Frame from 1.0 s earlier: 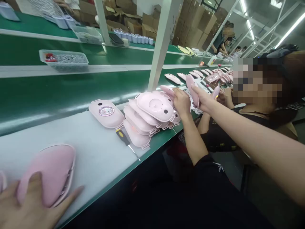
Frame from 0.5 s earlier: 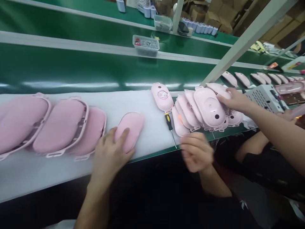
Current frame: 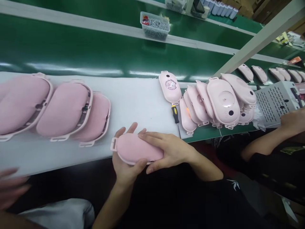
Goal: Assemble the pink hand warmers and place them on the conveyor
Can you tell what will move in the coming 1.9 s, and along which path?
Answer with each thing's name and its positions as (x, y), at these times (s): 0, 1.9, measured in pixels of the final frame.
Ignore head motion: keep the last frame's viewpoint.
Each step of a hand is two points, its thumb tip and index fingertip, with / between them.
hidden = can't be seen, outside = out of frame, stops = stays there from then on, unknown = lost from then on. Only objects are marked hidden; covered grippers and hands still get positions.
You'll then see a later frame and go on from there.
pink hand warmer: (138, 149) (153, 161)
left hand: (144, 162)/(119, 128) (157, 171)/(144, 140)
right hand: (145, 172)/(137, 135) (156, 160)/(148, 133)

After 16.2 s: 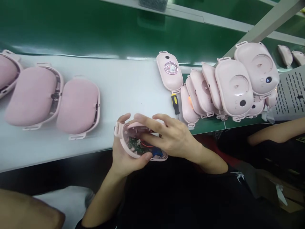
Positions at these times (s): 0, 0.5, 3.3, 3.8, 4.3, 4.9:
pink hand warmer: (143, 141) (137, 136) (130, 142) (129, 138) (127, 133) (128, 136)
left hand: (153, 151)/(134, 115) (147, 151)/(121, 113) unknown
right hand: (149, 134)/(135, 134) (153, 142)/(144, 134) (151, 133)/(143, 127) (136, 135)/(133, 128) (133, 138)/(131, 129) (136, 138)/(134, 127)

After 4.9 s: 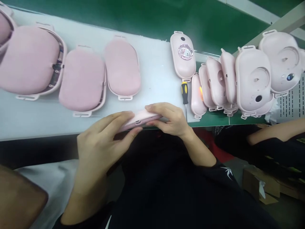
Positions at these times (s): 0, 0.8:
pink hand warmer: (138, 120) (137, 134)
left hand: (136, 125)/(135, 112) (152, 144)/(122, 112)
right hand: (146, 123)/(145, 112) (156, 127)/(144, 112)

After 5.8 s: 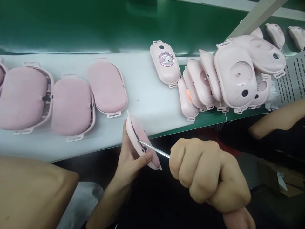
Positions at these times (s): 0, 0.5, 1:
pink hand warmer: (142, 142) (153, 168) (163, 193)
yellow and black screwdriver: hidden (168, 194) (197, 172)

